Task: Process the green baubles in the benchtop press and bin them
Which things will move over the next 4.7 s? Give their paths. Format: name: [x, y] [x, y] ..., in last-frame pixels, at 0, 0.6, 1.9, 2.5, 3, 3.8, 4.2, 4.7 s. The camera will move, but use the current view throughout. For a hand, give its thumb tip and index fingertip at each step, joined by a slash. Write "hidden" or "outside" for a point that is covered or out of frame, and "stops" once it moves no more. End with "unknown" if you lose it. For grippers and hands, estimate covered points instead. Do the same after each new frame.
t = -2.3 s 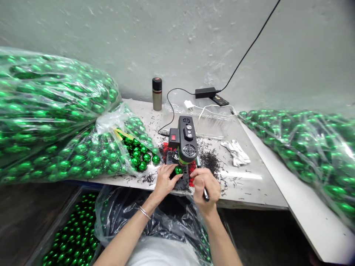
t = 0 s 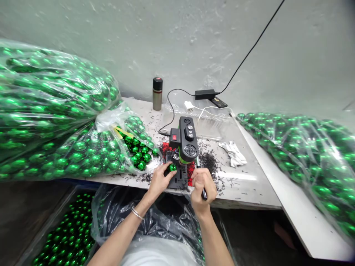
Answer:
shiny green bauble: [172, 168] [178, 171] [165, 221] stops
shiny green bauble: [141, 166] [141, 166] hidden [154, 159] [165, 166] [174, 166] [177, 171] [177, 170]
left hand: [174, 170]/[173, 162] [179, 173]/[178, 166] [150, 156]/[150, 156] [159, 161]/[157, 153] [167, 167]/[166, 159] [174, 170]/[172, 163] [176, 174]/[176, 166] [178, 175]/[178, 167]
right hand: [198, 176]/[192, 188] [195, 182]/[189, 189] [199, 176]/[193, 187] [199, 177]/[192, 187] [196, 178]/[192, 187] [196, 179]/[191, 188] [196, 180]/[190, 189] [194, 186]/[187, 189]

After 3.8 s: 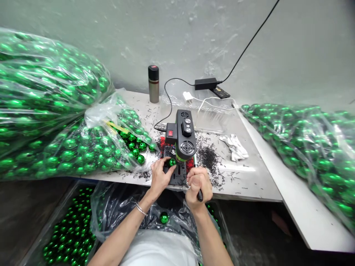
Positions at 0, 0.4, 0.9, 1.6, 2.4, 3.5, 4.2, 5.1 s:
shiny green bauble: [172, 162] [175, 167] [176, 166] [175, 167] [170, 203] hidden hidden hidden
shiny green bauble: [141, 159] [141, 159] [141, 159] [141, 159] hidden [176, 166] [176, 167] hidden
left hand: [172, 165]/[171, 158] [175, 170]/[175, 162] [177, 170]/[176, 162] [176, 169]/[175, 161] [157, 148]/[156, 140] [177, 169]/[175, 161] [177, 171]/[177, 162] [149, 147]/[147, 141]

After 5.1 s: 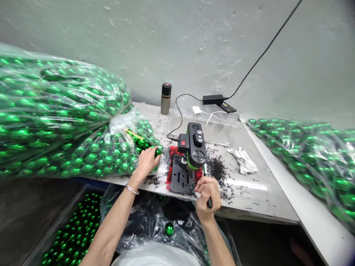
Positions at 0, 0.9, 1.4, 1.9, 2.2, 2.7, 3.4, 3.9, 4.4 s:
black press lever handle: [208, 196] [208, 195] [213, 193] [218, 185] stops
shiny green bauble: [169, 228] [169, 228] [169, 228] [169, 228] [169, 228] [175, 223] hidden hidden hidden
shiny green bauble: [158, 152] [157, 153] [156, 154] [152, 185] [164, 205] [165, 207] [167, 211] [182, 190] [186, 172]
left hand: [159, 154]/[158, 149] [159, 153]/[160, 149] [158, 152]/[155, 146] [149, 181]/[152, 175] [167, 201]/[168, 197] [162, 234]/[169, 226] [165, 210]/[170, 205] [179, 190]/[180, 181] [184, 175]/[182, 168]
right hand: [204, 186]/[198, 194] [203, 185]/[199, 195] [200, 183]/[200, 176] [196, 230]/[193, 224] [199, 234]/[196, 224] [168, 234]/[163, 229] [245, 252]/[246, 244] [182, 204]/[178, 191] [201, 204]/[195, 196]

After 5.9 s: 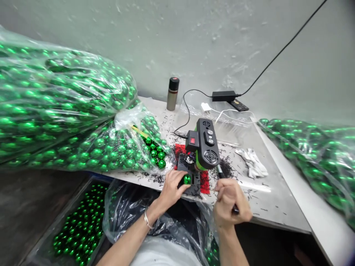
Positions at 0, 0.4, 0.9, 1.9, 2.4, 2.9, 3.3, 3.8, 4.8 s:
black press lever handle: [230, 200] [225, 202] [223, 202] [222, 203] [220, 203] [210, 198] [227, 201] [220, 202] [219, 203]
shiny green bauble: [187, 179] [164, 222] [164, 222] hidden hidden hidden hidden hidden hidden
shiny green bauble: [161, 163] [168, 166] [177, 168] [189, 173] [190, 174] [190, 173] [188, 179] [157, 196] hidden
shiny green bauble: hidden hidden [154, 164] [154, 164] [154, 164] [154, 164] [154, 164] [164, 167] [188, 173]
left hand: [190, 186]/[188, 174] [165, 166]/[167, 159] [179, 168]/[179, 164] [190, 178]/[188, 171] [192, 180]/[190, 172] [192, 179]/[190, 171] [188, 186]/[189, 176] [165, 158]/[166, 152] [189, 176]/[189, 170]
right hand: [221, 187]/[216, 200] [220, 188]/[214, 201] [217, 189]/[213, 202] [217, 195]/[210, 204] [214, 197]/[207, 204] [203, 200]/[197, 201] [221, 192]/[214, 203] [217, 193]/[210, 205] [215, 196]/[207, 203]

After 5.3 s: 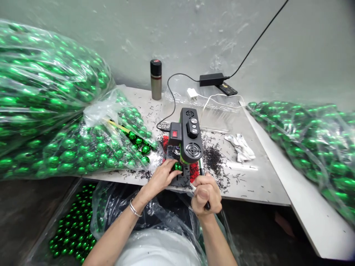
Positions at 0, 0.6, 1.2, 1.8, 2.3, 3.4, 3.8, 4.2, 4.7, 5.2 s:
black press lever handle: [205, 196] [199, 191] [202, 195] [206, 194] [205, 195] [199, 192] [198, 190] [204, 195] stops
shiny green bauble: [178, 167] [178, 166] [178, 169] [135, 214] hidden hidden hidden hidden hidden hidden
shiny green bauble: [145, 160] [145, 160] [145, 160] [153, 160] [160, 160] [178, 167] [178, 168] [176, 169] [131, 215] hidden
shiny green bauble: hidden hidden hidden hidden hidden [146, 160] [146, 160] [146, 160] [153, 160] [161, 159]
left hand: [179, 171]/[179, 164] [181, 170]/[179, 163] [181, 170]/[178, 162] [149, 149]/[149, 148] [161, 158]/[163, 152] [180, 171]/[178, 162] [180, 171]/[178, 162] [178, 171]/[178, 162] [154, 150]/[155, 146] [164, 164]/[162, 151]

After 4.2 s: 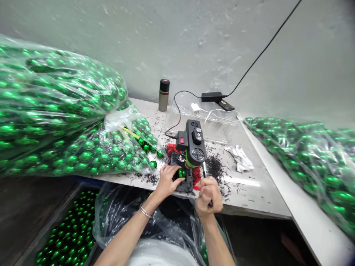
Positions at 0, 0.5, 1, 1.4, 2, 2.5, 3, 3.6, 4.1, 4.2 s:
shiny green bauble: [182, 173] [143, 211] hidden hidden hidden hidden hidden hidden hidden hidden
shiny green bauble: [153, 165] [160, 164] [168, 164] [166, 166] [171, 166] [182, 173] [183, 173] [183, 173] [149, 208] [149, 208]
shiny green bauble: [160, 154] [160, 154] [160, 154] [160, 154] [160, 154] [160, 154] [160, 154] [160, 154] [161, 166] [163, 167]
left hand: [182, 177]/[182, 169] [161, 156]/[161, 152] [170, 168]/[169, 157] [164, 160]/[169, 163] [172, 164]/[172, 163] [182, 175]/[182, 167] [185, 177]/[184, 169] [185, 177]/[184, 169] [167, 167]/[165, 162] [171, 163]/[166, 163]
right hand: [206, 189]/[200, 197] [207, 184]/[200, 196] [205, 185]/[199, 196] [205, 187]/[199, 196] [204, 187]/[199, 197] [205, 189]/[198, 196] [200, 194]/[194, 196] [204, 190]/[197, 197] [207, 184]/[200, 194] [207, 184]/[200, 195]

